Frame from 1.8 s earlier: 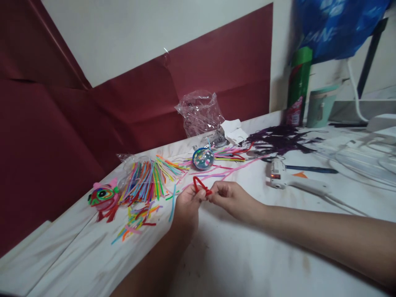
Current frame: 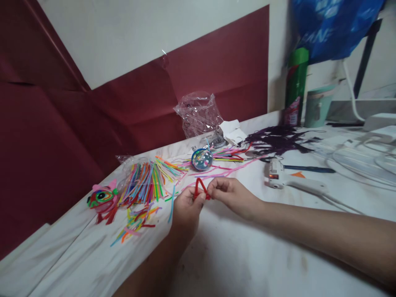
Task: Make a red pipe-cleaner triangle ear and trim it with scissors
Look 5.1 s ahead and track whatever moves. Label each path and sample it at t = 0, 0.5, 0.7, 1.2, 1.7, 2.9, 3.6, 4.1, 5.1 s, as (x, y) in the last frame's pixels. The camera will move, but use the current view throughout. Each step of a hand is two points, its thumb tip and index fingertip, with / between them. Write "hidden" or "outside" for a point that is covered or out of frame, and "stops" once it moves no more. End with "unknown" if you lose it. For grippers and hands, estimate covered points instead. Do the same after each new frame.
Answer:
left hand: (205, 195)/(204, 195) (208, 197)/(203, 188) (204, 192)/(203, 192) (197, 186)/(202, 190) (192, 184)/(200, 191) (206, 196)/(205, 197) (205, 196)/(204, 197) (205, 194)/(205, 195) (209, 198)/(207, 194)

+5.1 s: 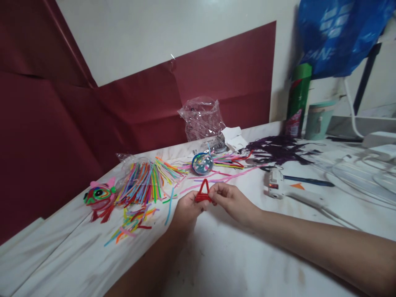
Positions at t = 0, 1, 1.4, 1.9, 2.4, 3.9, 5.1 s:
red pipe-cleaner triangle: (204, 192) (178, 176) (170, 188) (174, 190) (178, 193) (183, 220) (169, 186)
short bent red pipe-cleaner piece: (243, 158) hidden hidden hidden (237, 149) (227, 172) (227, 172)
left hand: (208, 203)/(206, 199) (181, 180)/(176, 182) (172, 190)/(168, 191) unknown
right hand: (207, 193)/(212, 199) (241, 140)/(241, 144) (250, 117)/(250, 119) (237, 158)/(228, 160) (241, 141)/(236, 144) (131, 182)/(132, 185) (188, 174)/(192, 180)

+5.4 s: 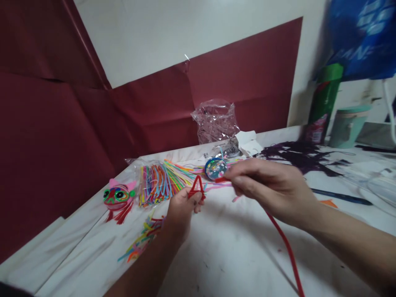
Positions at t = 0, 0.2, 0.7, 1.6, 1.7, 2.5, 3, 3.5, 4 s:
red pipe-cleaner triangle: (197, 189) (201, 194) (205, 199) (206, 200) (205, 201) (204, 201) stops
long red pipe cleaner: (275, 225) (284, 242) (283, 246) hidden hidden hidden (225, 203) hidden hidden
left hand: (201, 193)/(201, 197) (204, 198)/(204, 202) (207, 204)/(206, 209) (208, 206)/(205, 213) (207, 206)/(204, 214) (209, 207)/(206, 206) (207, 206)/(207, 208) (205, 204)/(203, 207) (204, 207)/(201, 210)
right hand: (230, 176)/(223, 179) (220, 195)/(222, 203) (217, 199)/(217, 204) (215, 200)/(214, 206) (214, 200)/(214, 207) (214, 203)/(215, 208) (213, 203)/(213, 208) (213, 203)/(215, 209) (212, 205)/(210, 208)

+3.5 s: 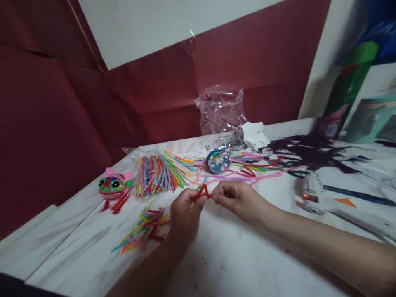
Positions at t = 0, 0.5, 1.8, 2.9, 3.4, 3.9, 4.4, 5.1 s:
red pipe-cleaner triangle: (202, 194) (202, 194) (205, 193) (200, 191) (205, 203) (203, 196) stops
long red pipe cleaner: hidden hidden hidden (274, 196) (221, 157) (214, 168) (215, 167) (193, 173)
left hand: (206, 197)/(203, 200) (205, 200)/(201, 204) (209, 199)/(206, 205) (205, 196)/(202, 198) (211, 211)/(208, 211) (208, 201)/(206, 203) (206, 200)/(206, 201) (209, 202)/(204, 206)
right hand: (215, 197)/(217, 203) (214, 198)/(211, 202) (215, 198)/(217, 202) (218, 190)/(217, 194) (220, 202)/(222, 209) (216, 202)/(211, 208) (211, 197)/(209, 202) (215, 203)/(211, 210)

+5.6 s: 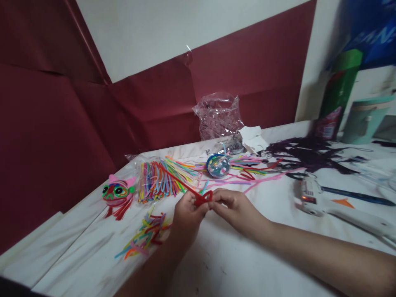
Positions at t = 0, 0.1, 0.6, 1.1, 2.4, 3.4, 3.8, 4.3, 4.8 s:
red pipe-cleaner triangle: (205, 198) (206, 198) (203, 197) (208, 195) (210, 197) (208, 207) stops
long red pipe cleaner: (179, 181) (161, 184) (165, 185) (174, 179) (171, 171) (184, 155) (178, 160) (170, 159) (194, 156)
left hand: (211, 204)/(205, 200) (213, 205)/(206, 200) (198, 194)/(197, 201) (209, 203)/(207, 199) (206, 201)/(206, 202) (212, 206)/(208, 213) (210, 207)/(207, 213) (213, 207)/(208, 206) (211, 206)/(211, 212)
right hand: (211, 205)/(208, 211) (209, 202)/(211, 211) (214, 193)/(214, 202) (209, 199)/(216, 207) (208, 199)/(217, 209) (215, 205)/(210, 209) (215, 199)/(209, 199) (214, 201)/(212, 206) (212, 201)/(210, 205)

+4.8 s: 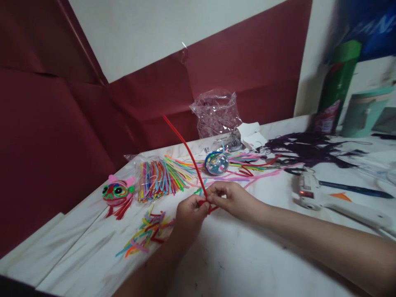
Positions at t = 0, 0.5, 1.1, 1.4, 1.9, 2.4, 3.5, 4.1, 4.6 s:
red pipe-cleaner triangle: (207, 205) (205, 205) (204, 198) (203, 201) (202, 201) (203, 203) (203, 196) stops
long red pipe cleaner: (191, 154) (191, 151) (210, 245) (212, 247) (208, 246) (225, 248) (248, 247) (246, 248) (256, 242)
left hand: (208, 204)/(208, 210) (207, 204)/(207, 210) (204, 198)/(204, 201) (206, 200)/(206, 205) (206, 199)/(206, 203) (205, 202)/(205, 206) (202, 198)/(202, 198) (198, 196)/(198, 195) (196, 195)/(198, 203)
right hand: (210, 198)/(208, 202) (211, 201)/(210, 205) (211, 199)/(207, 198) (210, 200)/(211, 207) (207, 197)/(207, 202) (208, 199)/(207, 204) (206, 203)/(214, 215) (200, 205)/(207, 211) (202, 202)/(207, 210)

